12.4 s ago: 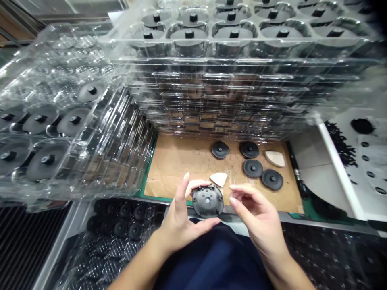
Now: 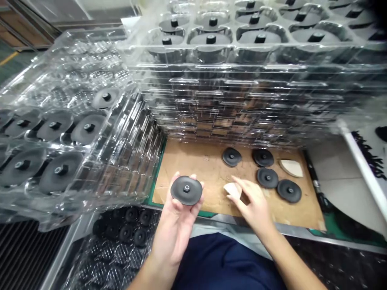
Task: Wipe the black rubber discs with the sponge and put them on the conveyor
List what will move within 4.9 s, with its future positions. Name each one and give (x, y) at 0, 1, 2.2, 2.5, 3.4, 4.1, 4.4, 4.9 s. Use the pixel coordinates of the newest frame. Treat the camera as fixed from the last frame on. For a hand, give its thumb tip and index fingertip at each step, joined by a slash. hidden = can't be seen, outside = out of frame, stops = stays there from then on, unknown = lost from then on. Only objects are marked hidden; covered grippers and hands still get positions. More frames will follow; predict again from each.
black rubber disc: (186, 190) (216, 214) (227, 213) (222, 213) (222, 201) (240, 230) (243, 213) (241, 230)
cream triangular sponge: (233, 190) (238, 191) (253, 213) (251, 226) (233, 219) (255, 257) (245, 237) (249, 186)
left hand: (178, 195)/(180, 174) (215, 230)/(198, 192) (234, 235)/(210, 191) (231, 231)/(209, 189) (225, 215)/(217, 187) (253, 250)/(238, 202) (252, 238)/(246, 202) (235, 242)/(239, 201)
right hand: (231, 192)/(230, 179) (236, 215)/(222, 204) (255, 223)/(242, 209) (252, 230)/(235, 214) (248, 220)/(233, 207) (255, 253)/(239, 254) (275, 240)/(245, 240) (245, 191)/(237, 175)

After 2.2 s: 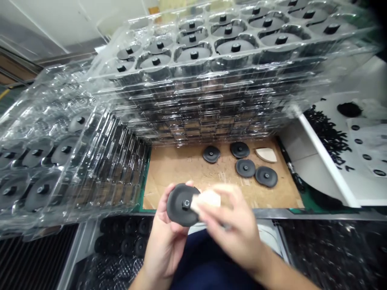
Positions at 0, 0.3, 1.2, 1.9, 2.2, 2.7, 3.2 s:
black rubber disc: (184, 205) (180, 205) (191, 197) (194, 217) (199, 203) (197, 217) (188, 203)
cream triangular sponge: (206, 201) (197, 211) (187, 209) (206, 237) (188, 219) (213, 179) (220, 203)
left hand: (184, 221)/(173, 189) (184, 218)/(172, 187) (188, 207)/(189, 185) (198, 230)/(199, 194) (198, 220)/(208, 193) (186, 226)/(201, 193) (173, 209)/(186, 184)
right hand: (208, 208)/(196, 199) (198, 213)/(183, 203) (200, 207)/(187, 198) (207, 234)/(192, 236) (208, 217)/(190, 222) (211, 184)/(203, 171) (219, 203)/(213, 195)

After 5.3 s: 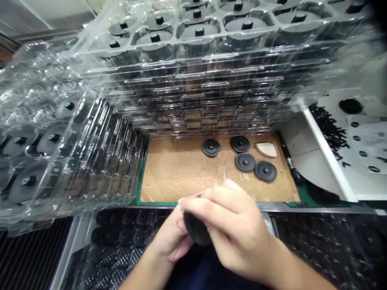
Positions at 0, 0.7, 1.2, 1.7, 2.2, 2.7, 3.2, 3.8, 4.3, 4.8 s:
black rubber disc: hidden (195, 196) (197, 209) (191, 220) (181, 209) (185, 217) (189, 226) (189, 201) (195, 208) hidden
cream triangular sponge: hidden (190, 216) (208, 200) (208, 190) (207, 184) (169, 242) (205, 194) (181, 220) (212, 204) hidden
right hand: (212, 215)/(189, 212) (198, 221)/(182, 210) (218, 204)/(201, 196) (188, 199)/(171, 203) (206, 187)/(199, 181) (175, 252)/(157, 275) (208, 192)/(195, 191) (190, 223)/(174, 212) (214, 210)/(199, 204) (191, 199)/(176, 203)

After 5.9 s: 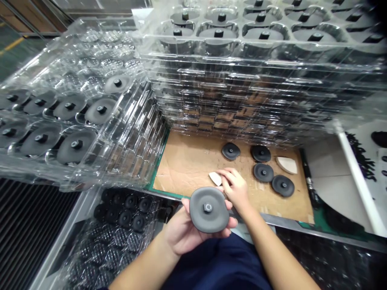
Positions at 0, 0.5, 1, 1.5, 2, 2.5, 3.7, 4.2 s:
black rubber disc: (209, 209) (214, 199) (214, 199) (217, 214) (125, 253) (134, 226) hidden hidden
cream triangular sponge: (215, 178) (214, 179) (223, 179) stops
black rubber disc: hidden hidden hidden hidden hidden hidden outside (278, 218)
left hand: (186, 198)/(223, 201) (209, 213)/(206, 174) (218, 217)/(196, 169) (207, 218)/(211, 213) (122, 249)/(119, 243) (131, 238)/(138, 228) (203, 168)/(207, 167) (257, 240)/(274, 212)
right hand: (218, 176)/(217, 173) (218, 176)/(217, 173) (231, 190)/(225, 182) (222, 205)/(222, 202) (208, 206)/(202, 205) (210, 196)/(203, 189) unknown

